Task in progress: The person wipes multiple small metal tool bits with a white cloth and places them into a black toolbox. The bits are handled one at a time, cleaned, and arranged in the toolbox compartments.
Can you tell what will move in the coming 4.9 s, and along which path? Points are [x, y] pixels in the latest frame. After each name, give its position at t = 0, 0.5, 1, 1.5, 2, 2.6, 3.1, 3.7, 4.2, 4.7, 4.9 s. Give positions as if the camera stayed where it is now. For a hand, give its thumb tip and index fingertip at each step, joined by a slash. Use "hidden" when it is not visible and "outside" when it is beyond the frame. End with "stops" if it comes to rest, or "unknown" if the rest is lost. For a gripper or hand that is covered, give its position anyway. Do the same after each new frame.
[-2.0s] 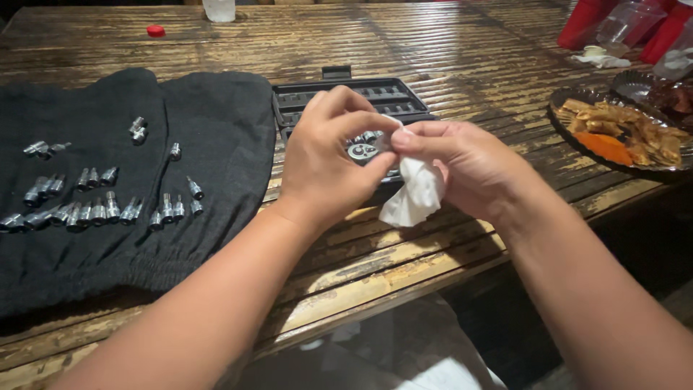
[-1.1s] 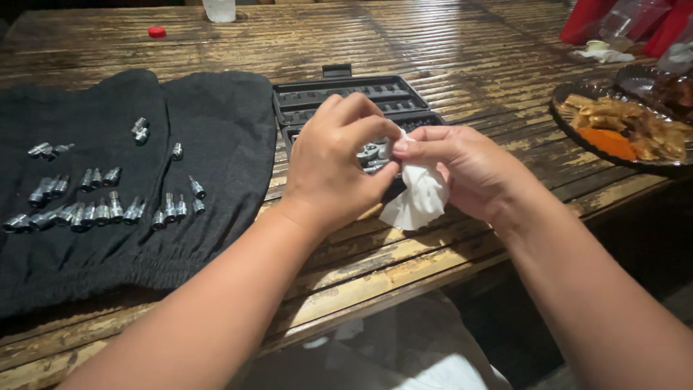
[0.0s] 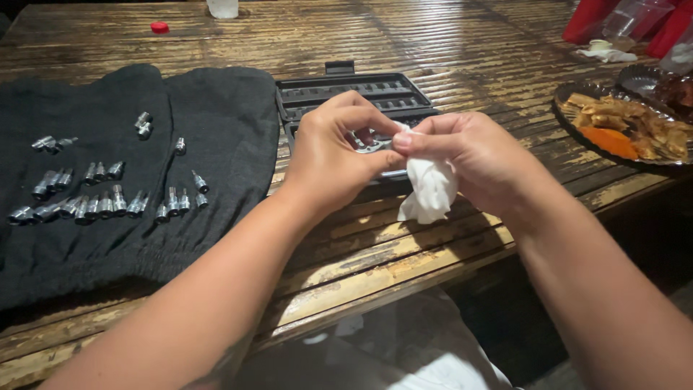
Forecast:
white cloth: [429, 186] [423, 189] [461, 187] [458, 194] [454, 196] [445, 142] [442, 139] [477, 154] [459, 144] [412, 125] [392, 119]
small chrome socket: [143, 118] [143, 118] [143, 118] [143, 118] [143, 118] [143, 118] [143, 118] [140, 117] [139, 117] [260, 107] [353, 99]
left hand: [402, 161]/[397, 134] [410, 154]/[399, 130] [409, 146]/[396, 117] [405, 137]/[384, 121] [403, 143]/[386, 126] [336, 100]/[335, 94] [327, 110]/[329, 105] [234, 132]/[208, 107] [140, 121]/[140, 105] [236, 66]/[234, 58] [339, 90]/[342, 81]
right hand: [403, 139]/[405, 148] [411, 124]/[402, 139] [435, 123]/[425, 134] [409, 126]/[422, 143] [406, 132]/[400, 150] [398, 111]/[400, 94] [392, 122]/[396, 108] [432, 113]/[438, 112] [434, 111]/[447, 95] [421, 91]/[406, 97] [407, 83]/[385, 93]

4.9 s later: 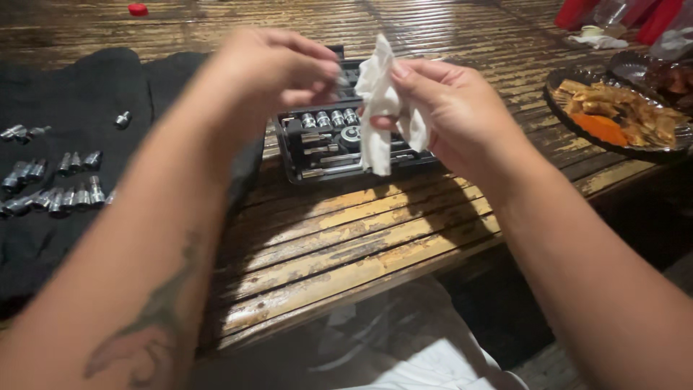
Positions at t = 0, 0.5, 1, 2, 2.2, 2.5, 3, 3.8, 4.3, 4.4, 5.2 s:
white cloth: [383, 103] [380, 140] [400, 137] [392, 149] [391, 146] [394, 136] [394, 130] [392, 136] [392, 135] [393, 135] [420, 144]
small chrome socket: [340, 78] hidden hidden hidden hidden hidden hidden hidden hidden hidden [375, 91]
left hand: [328, 72]/[331, 63] [366, 90]/[368, 85] [372, 92]/[370, 78] [375, 110]/[372, 81] [379, 113]/[372, 74] [379, 112]/[373, 76] [383, 105]/[380, 71] [377, 110]/[378, 83] [376, 110]/[377, 82] [379, 109]/[379, 81] [398, 110]/[372, 85]
right hand: [399, 64]/[376, 76] [375, 94]/[362, 87] [392, 82]/[377, 87] [377, 87]/[363, 101] [384, 81]/[370, 99] [392, 73]/[381, 87] [390, 71]/[371, 92] [385, 83]/[377, 103] [393, 82]/[387, 101] [394, 79]/[385, 96] [430, 84]/[409, 98]

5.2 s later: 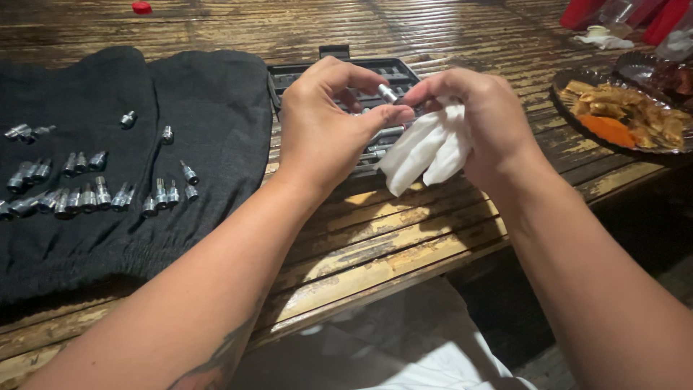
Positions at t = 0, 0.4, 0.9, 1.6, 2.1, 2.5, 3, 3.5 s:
white cloth: [428, 146] [419, 158] [416, 158] [424, 155] [426, 154] [429, 153] [423, 154] [423, 157]
small chrome socket: [387, 93] [388, 94] [392, 92] [400, 110] [398, 109] [402, 108] [398, 109] [396, 111]
left hand: [407, 112]/[382, 87] [394, 111]/[382, 84] [396, 110]/[385, 81] [354, 114]/[352, 107] [356, 121]/[355, 114] [357, 127]/[354, 118] [351, 131]/[363, 118] [336, 126]/[347, 114]
right hand: [439, 87]/[418, 100] [411, 100]/[401, 107] [393, 108]/[401, 101] [405, 112]/[411, 99] [399, 113]/[404, 104] [400, 106]/[418, 110] [403, 108]/[418, 108] [406, 109]/[417, 107]

